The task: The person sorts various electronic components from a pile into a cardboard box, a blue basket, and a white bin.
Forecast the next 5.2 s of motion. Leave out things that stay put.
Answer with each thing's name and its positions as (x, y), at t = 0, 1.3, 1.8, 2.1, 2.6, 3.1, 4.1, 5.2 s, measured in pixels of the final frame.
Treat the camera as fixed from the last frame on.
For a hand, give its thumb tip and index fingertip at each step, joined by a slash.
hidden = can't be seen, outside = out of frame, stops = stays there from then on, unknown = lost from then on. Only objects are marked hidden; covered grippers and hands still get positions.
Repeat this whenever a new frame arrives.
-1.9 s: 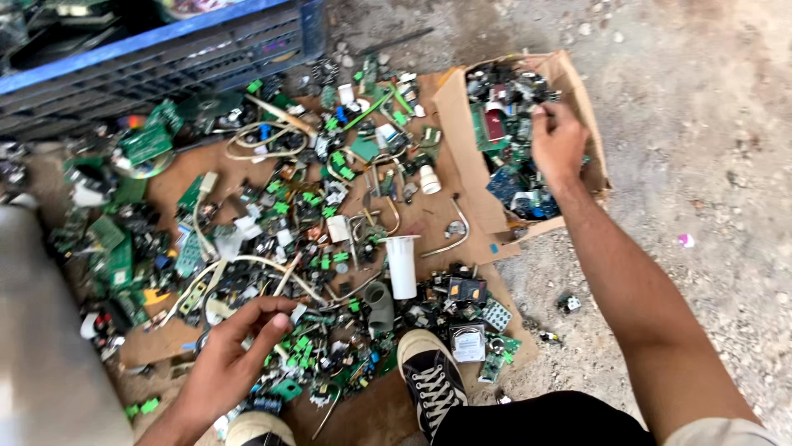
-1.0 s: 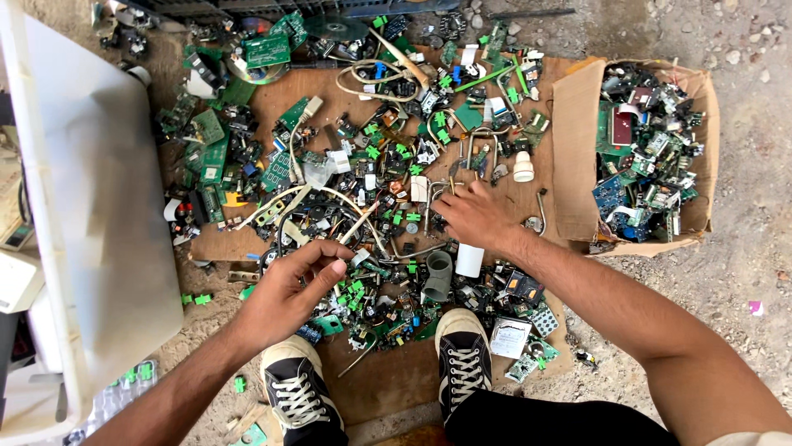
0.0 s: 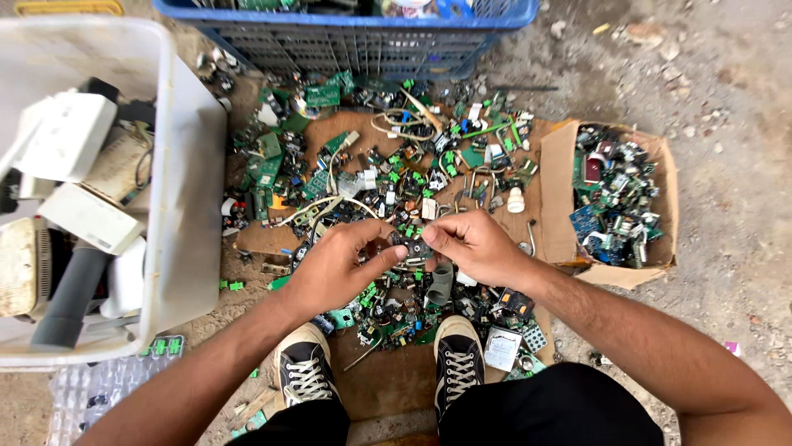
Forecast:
small black electronic module: (415, 247) (650, 218) hidden hidden hidden hidden hidden hidden
green rectangular circuit board: hidden hidden hidden hidden hidden (358, 351) (307, 346) outside
left hand: (400, 249)/(399, 246) (400, 267)/(402, 260) (375, 263)/(374, 251) (336, 275)/(338, 258) (294, 288)/(299, 273) (288, 307)/(290, 292) (302, 305)/(306, 291) outside/(338, 379)
right hand: (426, 230)/(419, 258) (655, 211)/(655, 207) (638, 199)/(648, 195) (606, 206)/(611, 193) (402, 320)/(395, 306) (384, 347)/(383, 322) (342, 334)/(351, 314) (421, 422)/(409, 422)

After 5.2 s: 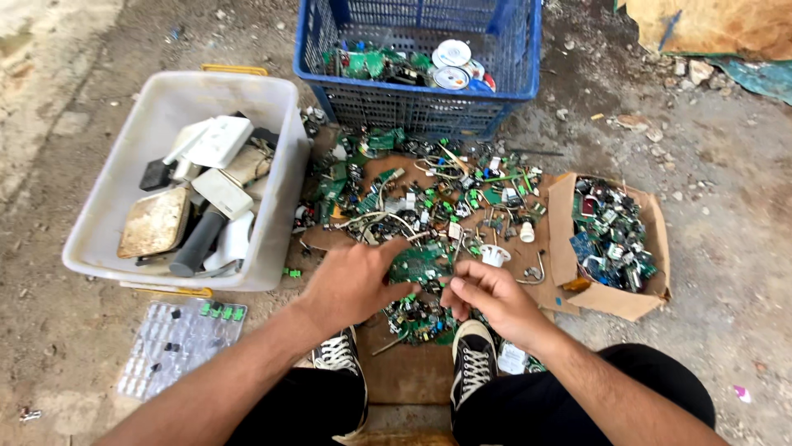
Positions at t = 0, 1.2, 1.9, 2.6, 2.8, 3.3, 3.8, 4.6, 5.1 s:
green rectangular circuit board: (421, 265) (365, 69) hidden hidden hidden hidden (364, 63) stops
blue circuit board with yellow connector: hidden hidden hidden hidden hidden (409, 292) (429, 300) (431, 331) (433, 333)
left hand: (411, 289)/(405, 251) (388, 65)/(359, 71) (401, 233)/(392, 228) (352, 315)/(350, 321) (352, 316)/(351, 322) (429, 295)/(414, 296) (424, 319)/(428, 313) (412, 359)/(413, 329) (427, 357)/(426, 323)
right hand: (453, 283)/(444, 288) (425, 277)/(425, 269) (451, 251)/(446, 243) (459, 260)/(454, 253) (458, 259)/(452, 253) (457, 268)/(450, 260) (437, 304)/(433, 287) (439, 337)/(444, 322) (441, 344)/(447, 324)

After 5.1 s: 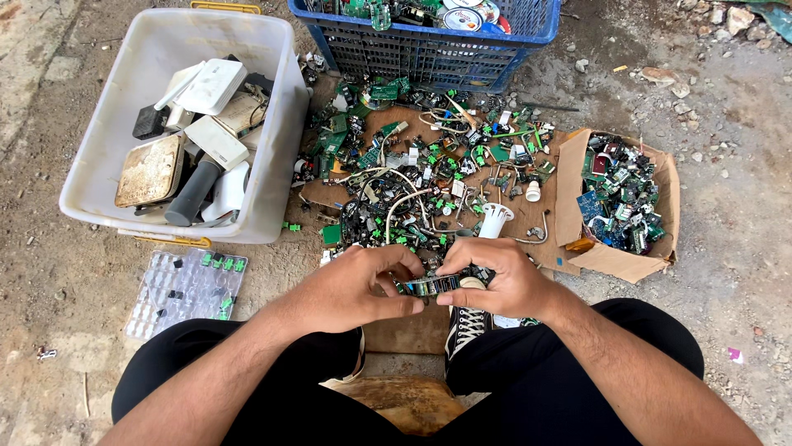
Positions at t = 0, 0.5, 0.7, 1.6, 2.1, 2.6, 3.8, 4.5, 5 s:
blue circuit board with yellow connector: (429, 285) (425, 275) (429, 267) (376, 94) outside hidden hidden hidden hidden
left hand: (421, 307)/(422, 274) (424, 307)/(427, 250) (418, 285)/(419, 268) (381, 95)/(376, 113) (402, 4)/(392, 10) (403, 72)/(400, 79) (358, 232)/(356, 221) (349, 227)/(348, 212) (356, 237)/(360, 208)
right hand: (437, 296)/(444, 277) (446, 280)/(438, 263) (444, 273)/(444, 255) (439, 233)/(433, 225) unknown

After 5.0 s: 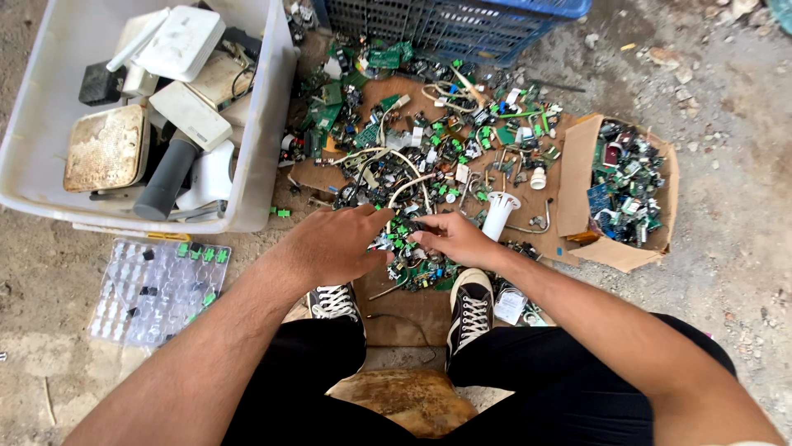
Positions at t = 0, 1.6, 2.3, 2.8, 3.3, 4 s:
small dark circuit fragment: (421, 228) (666, 222) hidden hidden hidden hidden
left hand: (390, 255)/(388, 217) (358, 269)/(366, 248) (433, 261)/(437, 234) (434, 263)/(432, 240) (421, 264)/(417, 238) (433, 297)/(431, 245)
right hand: (415, 238)/(414, 220) (670, 217)/(661, 228) (605, 201)/(587, 197) (490, 272)/(482, 267) (433, 293)/(427, 277) (458, 271)/(448, 283)

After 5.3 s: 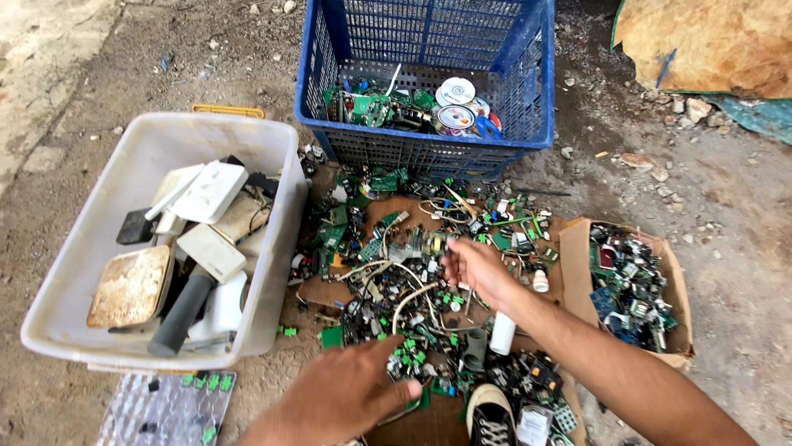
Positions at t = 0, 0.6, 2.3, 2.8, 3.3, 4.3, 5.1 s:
green circuit board with metal ports: (423, 245) (412, 123) hidden hidden hidden hidden hidden
small green board with black socket: hidden hidden (643, 397) (652, 360) (619, 339) (579, 342) (704, 328)
left hand: (426, 384)/(406, 337) (447, 347)/(438, 316) unknown
right hand: (451, 245)/(444, 250) (421, 140)/(427, 134) (606, 404)/(623, 397) (612, 373)/(602, 352) (570, 360)/(542, 339) (549, 362)/(556, 380) (677, 347)/(664, 340)

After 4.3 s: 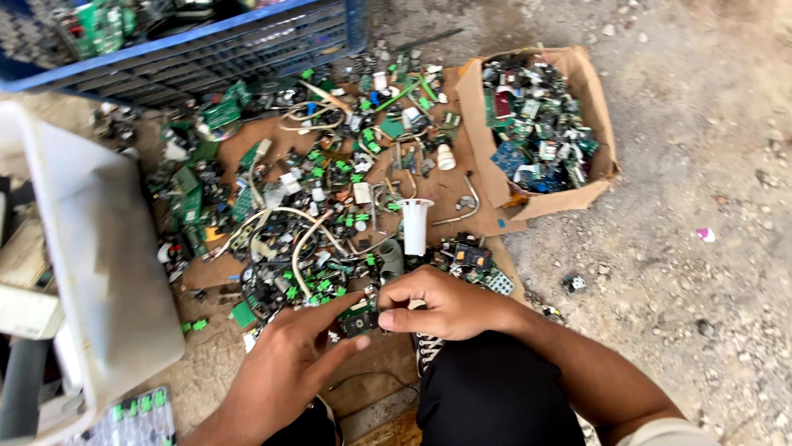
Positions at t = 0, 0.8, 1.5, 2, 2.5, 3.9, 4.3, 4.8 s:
small green board with black socket: (359, 318) (591, 160) hidden hidden hidden hidden hidden hidden
black circuit board with orange transformers: (473, 258) (473, 258) (473, 258) (473, 258) (463, 256) (437, 233) (330, 311) (294, 331)
left hand: (367, 342)/(363, 286) (305, 337)/(306, 306) (284, 346)/(291, 308) (239, 398)/(251, 354) (218, 434)/(232, 378) (237, 424)/(243, 364) outside/(231, 359) outside
right hand: (381, 316)/(403, 325) (592, 178)/(579, 174) (479, 213)/(469, 208) (358, 234)/(358, 223) (423, 269)/(439, 263) (403, 250)/(401, 229) (294, 358)/(280, 327) (274, 413)/(296, 428)

